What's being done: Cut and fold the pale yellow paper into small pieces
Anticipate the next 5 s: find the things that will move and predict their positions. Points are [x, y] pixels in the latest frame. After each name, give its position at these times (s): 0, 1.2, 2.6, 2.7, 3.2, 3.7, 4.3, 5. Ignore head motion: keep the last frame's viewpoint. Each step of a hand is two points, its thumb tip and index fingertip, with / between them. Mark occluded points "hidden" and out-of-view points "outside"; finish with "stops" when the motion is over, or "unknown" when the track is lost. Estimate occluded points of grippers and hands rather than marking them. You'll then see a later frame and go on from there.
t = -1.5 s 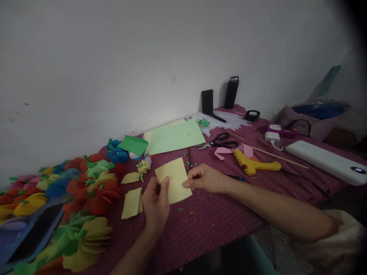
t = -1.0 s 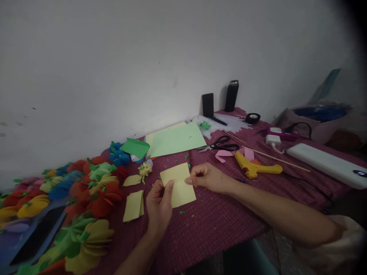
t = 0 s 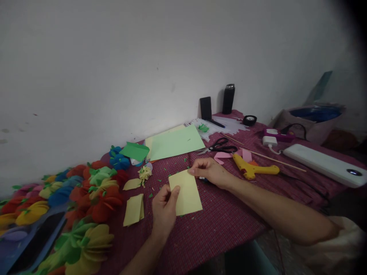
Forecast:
pale yellow paper sheet: [186, 192] [182, 181] [191, 228] [192, 228] [186, 221] [190, 222] [193, 225] [192, 225]
right hand: [190, 171]/[193, 175] [188, 182]/[192, 188] [203, 221]/[207, 219] [200, 219]/[204, 219] [195, 209]/[199, 212] [204, 206]/[202, 206] [203, 212]/[203, 213] [206, 211]/[206, 213]

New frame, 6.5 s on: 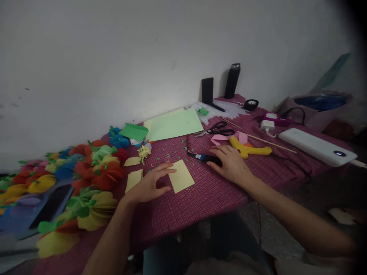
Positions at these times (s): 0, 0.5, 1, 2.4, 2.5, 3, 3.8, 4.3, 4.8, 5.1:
blue and black utility knife: [208, 159] [201, 158] [213, 160] [199, 203] [198, 198] [203, 193] [205, 190] [203, 187] [200, 185] [202, 183]
left hand: [171, 189]/[178, 172] [175, 192]/[180, 172] [171, 186]/[179, 171] [176, 182]/[183, 176] [176, 183]/[182, 176] [184, 181]/[188, 165] [188, 183]/[189, 166] unknown
right hand: [212, 161]/[211, 152] [206, 173]/[202, 164] [191, 185]/[188, 180] [210, 210]/[198, 198] [207, 206]/[197, 195] [210, 200]/[203, 191] [213, 198]/[205, 188] [208, 195]/[202, 186] [205, 192]/[200, 184] [207, 190]/[201, 181]

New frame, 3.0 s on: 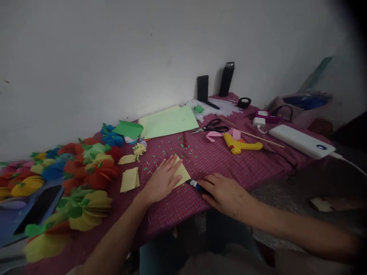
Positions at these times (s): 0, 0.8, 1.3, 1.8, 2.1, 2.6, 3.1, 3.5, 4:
blue and black utility knife: [199, 187] [201, 184] [198, 182] [196, 180] [198, 178] [198, 177] [196, 176] [195, 173] [194, 172]
right hand: [205, 194]/[198, 186] [208, 192]/[201, 183] [204, 189]/[197, 181] [200, 187]/[195, 179] [202, 185]/[196, 177] [203, 185]/[197, 177] [201, 182]/[195, 174] [198, 180]/[195, 173] [199, 178]/[194, 171]

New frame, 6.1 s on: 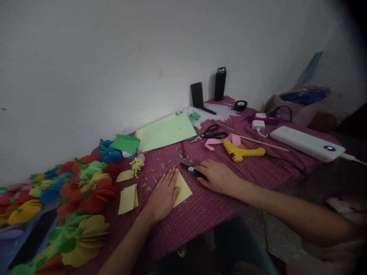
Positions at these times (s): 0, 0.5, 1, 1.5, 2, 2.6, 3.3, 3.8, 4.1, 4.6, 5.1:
pale yellow paper sheet: [181, 189] [175, 188] [178, 187] [170, 183] [169, 180] [172, 178] [167, 179] [164, 177] [161, 177] [163, 178] [163, 183]
pale yellow paper piece: hidden hidden hidden hidden [161, 186] [160, 189] [160, 174] stops
blue and black utility knife: [196, 173] [196, 156] [205, 159] stops
left hand: [179, 189]/[179, 172] [159, 179]/[158, 163] [170, 188]/[168, 171] [165, 180]/[159, 168] [159, 175]/[163, 175] [161, 176]/[163, 169] [159, 178]/[160, 170] [159, 177]/[156, 168] [157, 176]/[154, 167] [158, 176]/[156, 168] [164, 178]/[166, 178]
right hand: [199, 178]/[195, 171] [197, 168]/[196, 161] [176, 176]/[172, 170] [172, 171]/[174, 168] [172, 168]/[170, 167] [173, 161]/[173, 164] [171, 169]/[165, 171] [173, 170]/[163, 167] [169, 174]/[174, 180] [170, 176]/[174, 181] [171, 181]/[176, 185]

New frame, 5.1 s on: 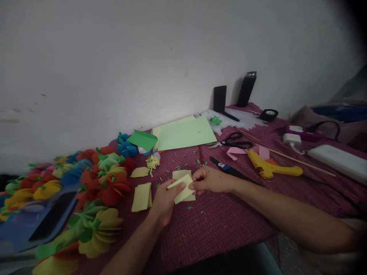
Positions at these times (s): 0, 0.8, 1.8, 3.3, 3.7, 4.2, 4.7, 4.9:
pale yellow paper sheet: [182, 189] [184, 187] [184, 193] [186, 201] [186, 202] [194, 194] [189, 181] [187, 182]
left hand: [185, 184]/[185, 184] [178, 181]/[183, 180] [184, 184]/[189, 186] [187, 191]/[188, 199] [186, 190]/[189, 197] [188, 190]/[190, 197] [178, 179]/[183, 187] [182, 183]/[182, 192]
right hand: [191, 187]/[195, 192] [192, 186]/[194, 191] [192, 191]/[194, 196] [195, 198]/[197, 202] [194, 196]/[197, 199] [194, 181]/[196, 183] [194, 170]/[195, 173] [192, 176]/[191, 179]

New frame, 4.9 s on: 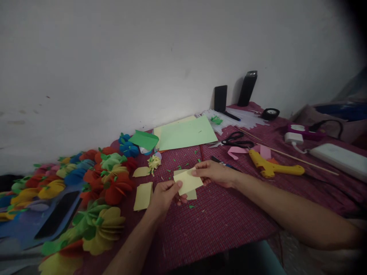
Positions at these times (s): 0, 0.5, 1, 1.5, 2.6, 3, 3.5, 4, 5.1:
pale yellow paper sheet: [188, 181] [188, 188] [192, 199] [189, 199] [187, 184] [188, 184] [187, 189] [192, 202] [196, 206]
left hand: [183, 182]/[184, 191] [182, 181]/[184, 187] [188, 187]/[189, 193] [186, 185]/[186, 192] [178, 179]/[178, 190] [180, 179]/[181, 191] [184, 183]/[185, 185] [189, 189]/[191, 195] [188, 193]/[186, 201]
right hand: [193, 175]/[192, 178] [191, 184]/[191, 187] [192, 186]/[193, 190] [191, 185]/[192, 188] [194, 183]/[196, 188] [193, 181]/[196, 188] [192, 187]/[194, 192] [193, 189]/[195, 194] [197, 194]/[198, 196]

